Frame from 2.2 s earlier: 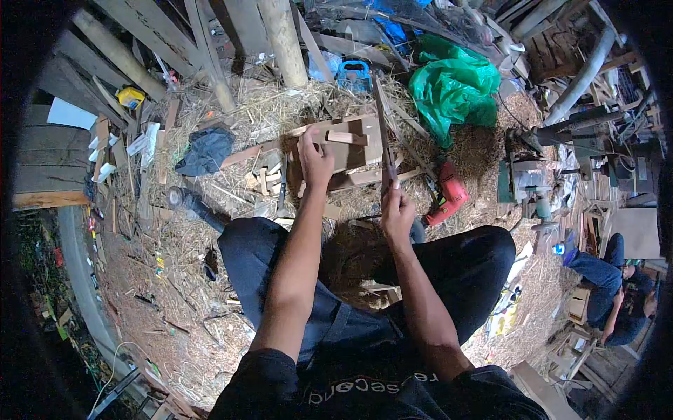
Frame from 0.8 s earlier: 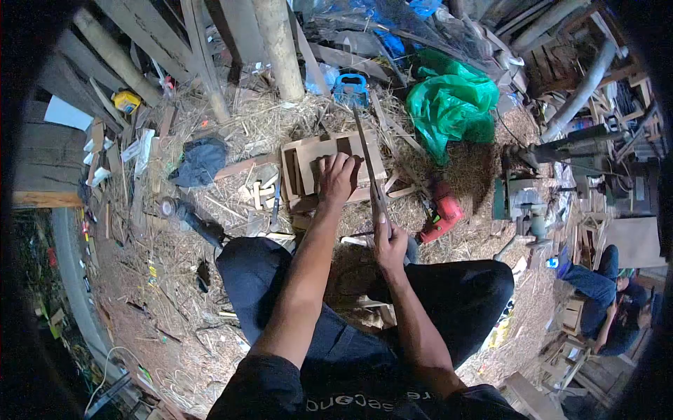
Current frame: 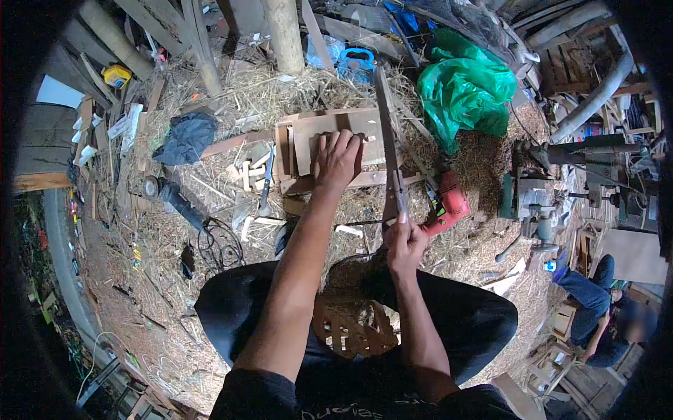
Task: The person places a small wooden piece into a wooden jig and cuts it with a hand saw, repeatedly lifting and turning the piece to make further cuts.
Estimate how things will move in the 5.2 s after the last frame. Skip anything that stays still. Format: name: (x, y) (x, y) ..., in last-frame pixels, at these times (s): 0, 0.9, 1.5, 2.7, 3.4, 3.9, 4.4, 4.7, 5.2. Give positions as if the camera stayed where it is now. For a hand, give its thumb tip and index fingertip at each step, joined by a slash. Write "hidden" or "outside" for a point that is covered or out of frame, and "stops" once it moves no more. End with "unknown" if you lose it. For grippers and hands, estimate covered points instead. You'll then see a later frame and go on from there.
hand saw: (392, 155) (380, 160) (381, 156) (380, 156) (383, 171) (397, 163) (384, 162) stops
right hand: (404, 215)/(395, 237) (391, 209)/(383, 228) (395, 210)/(389, 230) (393, 201)/(387, 223) (395, 222)/(389, 242) (407, 236)/(396, 253) (398, 213)/(392, 234) (396, 218)/(388, 236) (393, 216)/(388, 235)

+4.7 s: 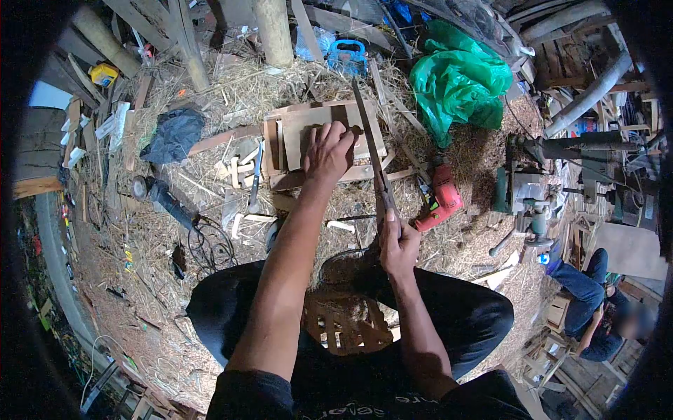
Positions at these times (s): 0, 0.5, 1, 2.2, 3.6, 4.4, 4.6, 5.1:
hand saw: (375, 160) (374, 162) (439, 137) hidden (642, 222) (521, 151) (458, 157) (371, 145)
small wooden piece: (342, 132) (343, 134) (347, 133) (405, 325) (379, 373) (355, 147) (335, 145) (340, 137)
left hand: (347, 145)/(351, 137) (347, 145)/(352, 138) (352, 145)/(355, 131) (244, 329)/(193, 195) (291, 402)/(259, 343) (331, 155)/(336, 142) (328, 154)/(330, 142) (344, 146)/(348, 139)
right hand: (389, 215)/(382, 234) (386, 214)/(381, 233) (435, 221)/(416, 227) (546, 312)/(547, 313) (481, 355)/(499, 335) (447, 242)/(458, 233) (450, 229)/(437, 244) (380, 203)/(373, 221)

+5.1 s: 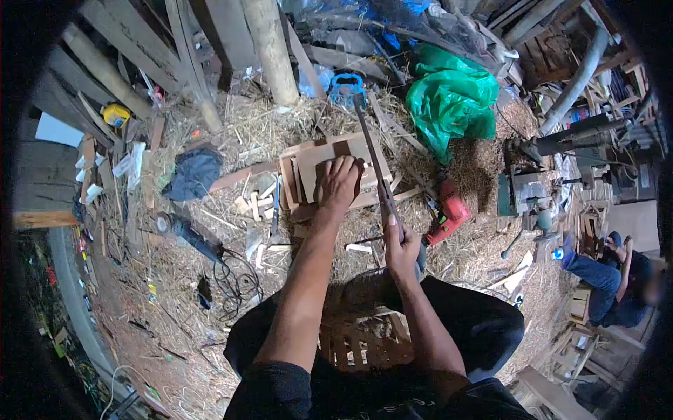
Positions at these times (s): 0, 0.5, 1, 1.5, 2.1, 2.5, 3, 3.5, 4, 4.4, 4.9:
hand saw: (377, 170) (380, 168) (379, 171) (383, 191) (380, 173) (379, 170) (377, 168) (412, 183) (415, 172) (406, 160) (405, 156)
small wooden piece: (350, 166) (354, 167) (353, 166) (354, 167) (353, 164) (353, 166) (349, 159) (373, 154) (375, 144) stops
left hand: (354, 174)/(357, 167) (356, 175)/(359, 166) (354, 175)/(358, 166) (354, 173)/(359, 166) (354, 172)/(357, 166) (354, 172)/(359, 165) (355, 160)/(353, 146) (369, 150)/(356, 138) (370, 136)/(345, 122) (369, 139)/(357, 132) (367, 140)/(362, 140)
right hand: (391, 220)/(387, 237) (395, 220)/(391, 241) (392, 219)/(389, 238) (396, 244)/(389, 262) (389, 208)/(387, 227) (393, 199)/(387, 220) (387, 202)/(384, 224) (414, 225)/(406, 237) (422, 215)/(417, 234) (419, 209)/(414, 227) (424, 201)/(421, 225)

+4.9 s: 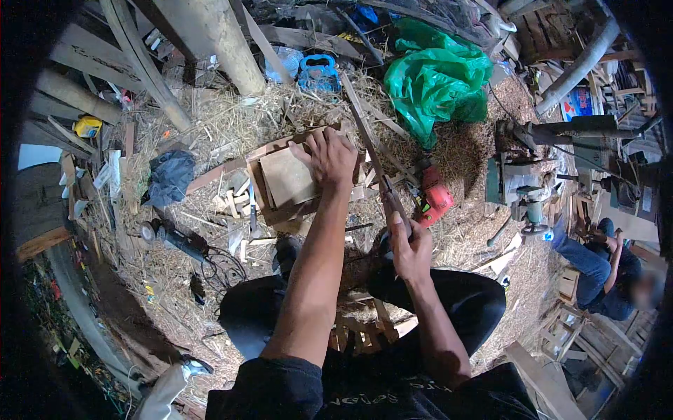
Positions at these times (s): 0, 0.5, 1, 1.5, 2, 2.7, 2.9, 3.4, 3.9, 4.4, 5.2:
hand saw: (376, 163) (377, 162) (423, 152) (393, 179) (362, 196) (349, 185) (347, 179) (348, 177) (353, 187) (351, 187) (354, 198)
small wooden piece: (347, 144) (348, 138) (345, 138) (321, 176) (320, 171) (319, 165) (319, 164) (321, 163) (323, 173) (323, 153) hidden
left hand: (337, 137)/(331, 137) (335, 135)/(330, 137) (348, 135)/(334, 126) (320, 167)/(315, 151) (326, 175)/(320, 164) (323, 173)/(325, 163) (322, 173)/(326, 163) (325, 171)/(328, 161) (324, 179)/(328, 169) (319, 149)/(311, 134) (321, 145)/(317, 137)
right hand: (396, 217)/(393, 239) (394, 215)/(394, 238) (430, 202)/(415, 220) (395, 229)/(384, 245) (370, 242)/(369, 255) (365, 233)/(366, 253) (365, 224)/(366, 243) (363, 225)/(363, 240) (365, 234)/(367, 251) (360, 233)/(360, 249) (366, 243)/(364, 259)

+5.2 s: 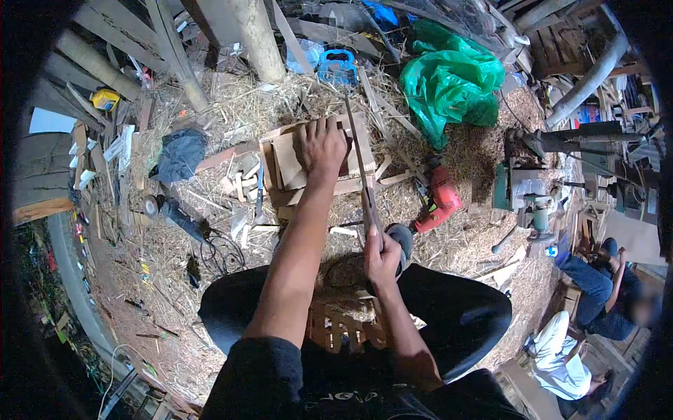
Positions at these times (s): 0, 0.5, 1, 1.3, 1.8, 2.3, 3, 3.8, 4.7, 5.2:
hand saw: (364, 181) (364, 177) (401, 176) (392, 164) (387, 167) (388, 171) (389, 168) (403, 174) (389, 172) (388, 168)
left hand: (336, 128)/(331, 121) (339, 119)/(334, 107) (359, 122)/(352, 119) (351, 131)/(344, 120) (351, 125)/(345, 117) stops
right hand: (372, 227)/(368, 245) (373, 226)/(368, 243) (410, 225)/(399, 244) (404, 214)/(400, 232) (400, 207)/(391, 225) (401, 211)/(394, 230) (400, 203)/(397, 228) (412, 223)/(402, 232) (402, 210)/(398, 228) (399, 201)/(397, 225)

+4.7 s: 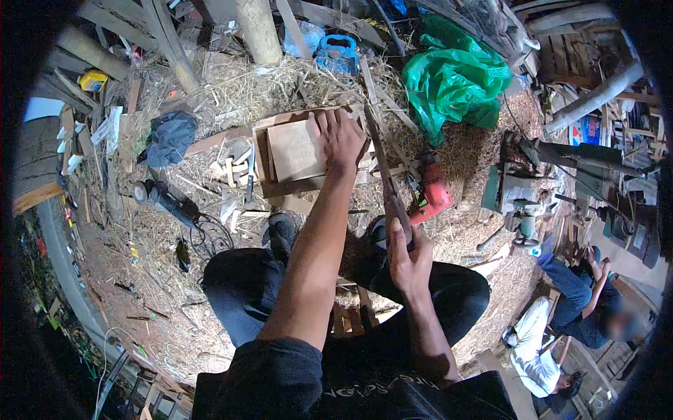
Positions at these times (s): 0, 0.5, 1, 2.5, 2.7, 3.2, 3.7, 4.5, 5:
hand saw: (386, 181) (386, 177) (387, 174) (386, 173) (387, 174) (381, 141) (384, 170) (384, 170) (381, 145)
right hand: (397, 222)/(390, 237) (394, 213)/(390, 234) (393, 210)/(391, 232) (390, 205)/(385, 225) (391, 206)/(386, 224) (385, 175)/(380, 195) (382, 211)/(376, 226) (385, 206)/(381, 227) (383, 184)/(380, 205)

